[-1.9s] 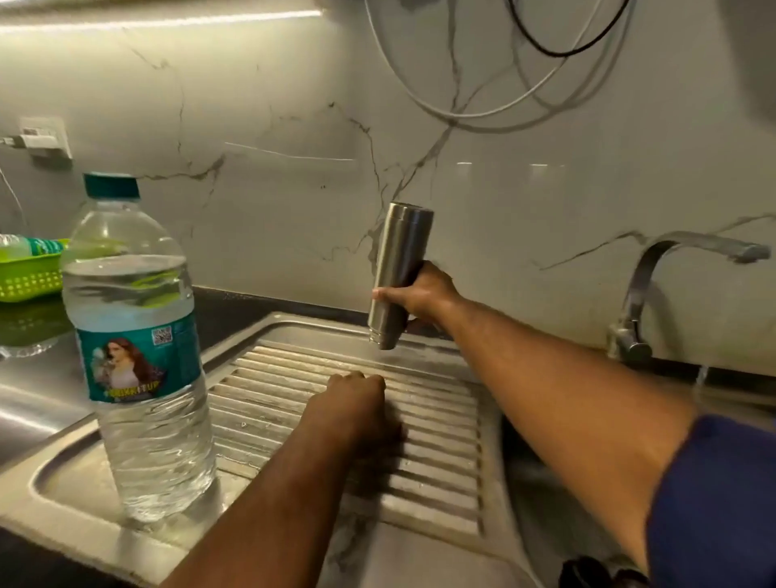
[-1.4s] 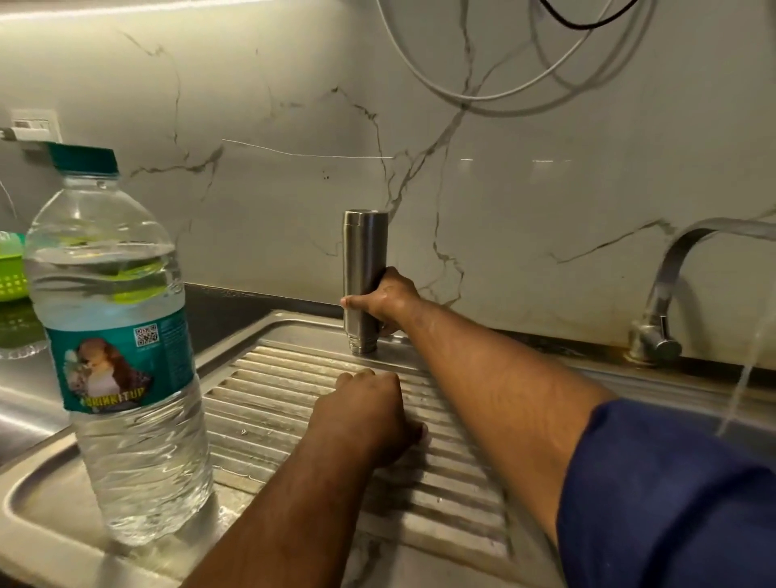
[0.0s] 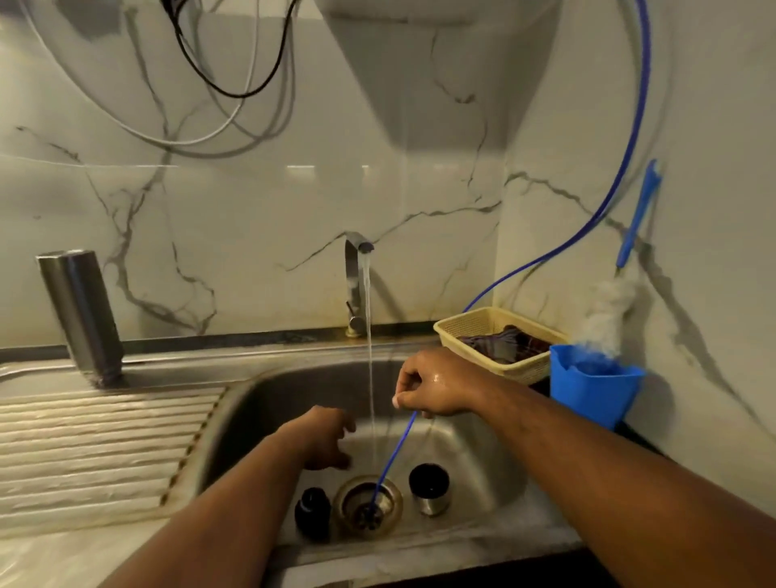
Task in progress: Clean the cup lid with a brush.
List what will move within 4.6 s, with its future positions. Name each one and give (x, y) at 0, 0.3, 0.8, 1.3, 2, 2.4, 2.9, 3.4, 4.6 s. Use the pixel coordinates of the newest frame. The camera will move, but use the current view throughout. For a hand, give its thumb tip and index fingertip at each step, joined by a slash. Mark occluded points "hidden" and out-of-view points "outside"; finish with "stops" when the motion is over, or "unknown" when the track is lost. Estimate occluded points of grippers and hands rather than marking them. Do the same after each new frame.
steel cup lid with black rim: (429, 487) (429, 487) (429, 487) (424, 491) (363, 374) (363, 372) (360, 377) (364, 385) (389, 375)
blue and white bottle brush: (610, 309) (610, 309) (610, 309) (610, 309) (610, 309) (610, 309) (610, 309) (610, 309) (601, 332)
left hand: (352, 464)/(353, 430) (317, 499)/(330, 471) (288, 497)/(298, 489) (342, 465)/(334, 436) (327, 380)/(339, 366) (339, 337)/(343, 316) (333, 337)/(356, 313) (319, 390)/(324, 367) (382, 362)/(386, 373)
right hand: (395, 399)/(402, 399) (390, 425)/(395, 424) (410, 462)/(414, 456) (428, 500)/(429, 471) (379, 366)/(373, 370) (377, 369)/(368, 371) (362, 368)/(364, 370) (384, 375)/(370, 387) (630, 334)/(566, 311)

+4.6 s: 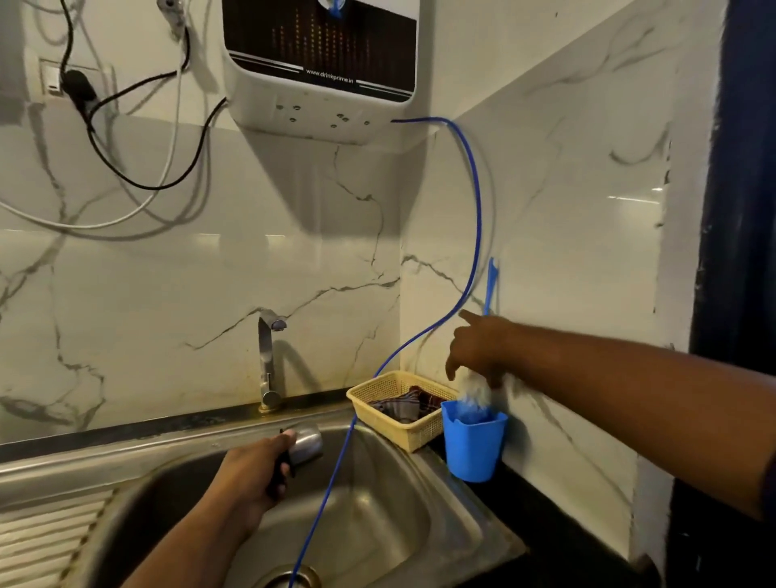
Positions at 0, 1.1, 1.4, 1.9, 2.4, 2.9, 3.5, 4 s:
steel cup lid with black rim: (302, 446) (286, 479) (278, 467) (208, 469) (205, 472) (227, 462) (223, 461) (227, 449)
blue and white bottle brush: (478, 386) (478, 325) (485, 340) (343, 392) (288, 447) (294, 442) (286, 443) (292, 436)
left hand: (295, 434)/(300, 444) (278, 469)/(288, 479) (277, 467)/(284, 477) (201, 466)/(217, 473) (194, 455)/(212, 456) (210, 455)/(234, 456) (215, 446)/(230, 455) (218, 458)/(231, 451)
right hand: (495, 385)/(451, 371) (499, 324)/(460, 310) (495, 336)/(473, 317) (330, 409)/(339, 381) (279, 453)/(274, 412) (282, 444)/(286, 406) (274, 447)/(279, 407) (277, 452)/(283, 397)

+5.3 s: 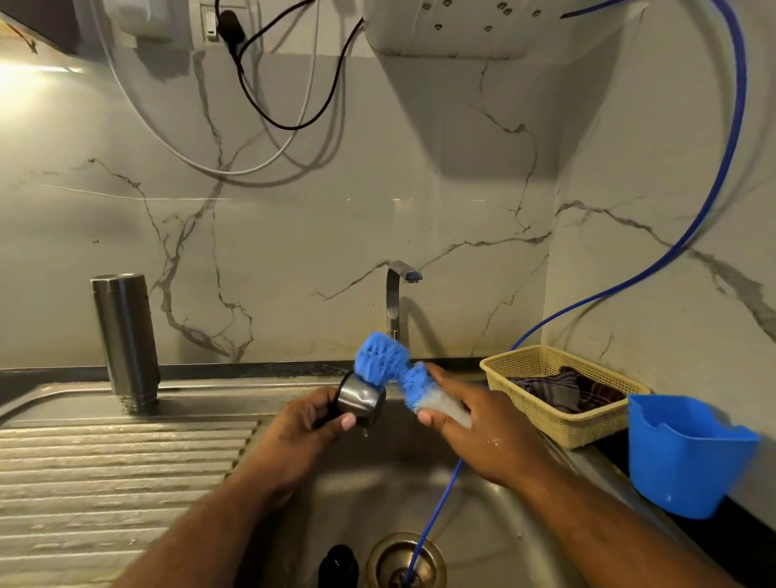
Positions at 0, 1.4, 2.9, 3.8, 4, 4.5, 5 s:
steel cup lid with black rim: (359, 399) (349, 400) (356, 405) (336, 391) (340, 390) (361, 387) (362, 393)
blue and white bottle brush: (433, 399) (426, 402) (423, 403) (415, 401) (419, 397) (433, 392) (427, 394)
left hand: (351, 419)/(361, 399) (357, 422)/(359, 396) (354, 417)/(360, 391) (312, 375)/(336, 372) (316, 383)/(339, 377) (343, 383)/(359, 384) (348, 388)/(358, 393)
right hand: (418, 411)/(427, 353) (412, 414)/(417, 354) (414, 416)/(420, 351) (402, 410)/(408, 352) (407, 409)/(413, 350) (420, 400)/(432, 343) (416, 404)/(428, 351)

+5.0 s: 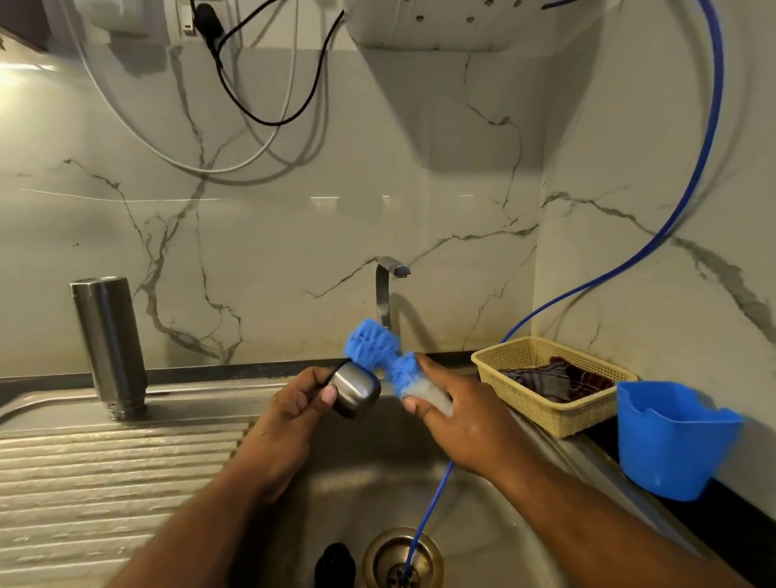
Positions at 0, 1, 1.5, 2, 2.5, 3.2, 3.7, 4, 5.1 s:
steel cup lid with black rim: (353, 388) (343, 374) (349, 385) (324, 372) (284, 361) (316, 395) (339, 399) (333, 405) (341, 397)
blue and white bottle brush: (418, 387) (426, 379) (417, 382) (413, 384) (398, 393) (396, 391) (400, 391) (394, 404) (405, 395)
left hand: (338, 384)/(349, 389) (335, 382)/(344, 367) (342, 390)/(345, 386) (293, 362)/(321, 359) (291, 372)/(303, 357) (294, 386)/(319, 384) (320, 386)/(338, 400) (328, 390)/(344, 390) (324, 396)/(333, 393)
right hand: (408, 397)/(418, 344) (416, 392)/(423, 331) (404, 394)/(410, 335) (400, 396)/(406, 339) (392, 409)/(391, 351) (392, 407)/(385, 350) (393, 403)/(392, 345) (394, 410)/(388, 356) (402, 407)/(400, 351)

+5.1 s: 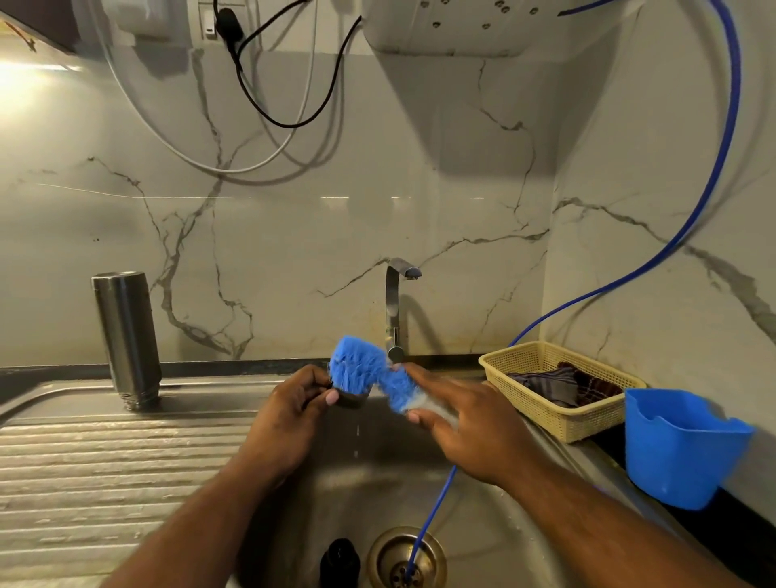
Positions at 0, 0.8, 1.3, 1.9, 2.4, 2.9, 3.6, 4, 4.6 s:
steel cup lid with black rim: (350, 396) (328, 361) (337, 365) (309, 345) (282, 362) (299, 352) (300, 344) (337, 377) (347, 382)
blue and white bottle brush: (413, 396) (411, 383) (409, 385) (405, 379) (380, 403) (376, 411) (393, 401) (404, 383) (412, 389)
left hand: (334, 395)/(342, 392) (308, 364)/(326, 362) (318, 362)/(333, 360) (290, 359)/(306, 351) (294, 369)/(307, 362) (298, 369)/(313, 365) (280, 358)/(295, 358) (312, 363)/(322, 366) (329, 372)/(346, 369)
right hand: (410, 408)/(410, 354) (403, 390)/(411, 337) (398, 392)/(410, 339) (392, 391)/(406, 335) (378, 420)/(368, 362) (383, 425)/(362, 373) (392, 416)/(382, 365) (401, 402)/(392, 348) (404, 401)/(403, 347)

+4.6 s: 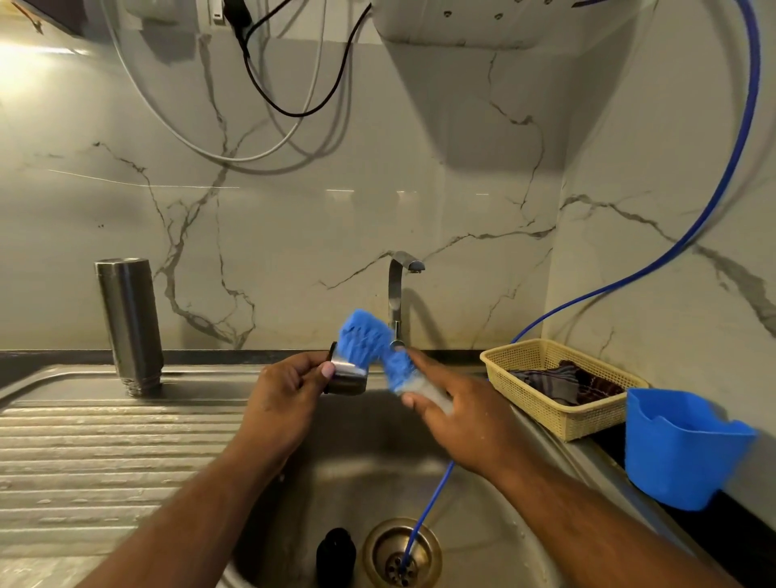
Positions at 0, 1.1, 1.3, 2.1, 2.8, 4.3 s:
steel cup lid with black rim: (347, 373) (337, 386) (314, 381) (320, 406) (324, 443) (340, 369)
blue and white bottle brush: (412, 382) (419, 399) (410, 414) (391, 418) (388, 431) (393, 425)
left hand: (330, 363)/(346, 360) (361, 426)/(337, 358) (321, 367)/(333, 358) (331, 363)/(332, 387) (354, 400)/(348, 419) (365, 370)/(346, 344)
right hand: (404, 394)/(404, 340) (404, 414)/(414, 363) (400, 441)/(400, 372) (395, 403)/(393, 400) (390, 457)/(383, 407) (394, 393)/(412, 451)

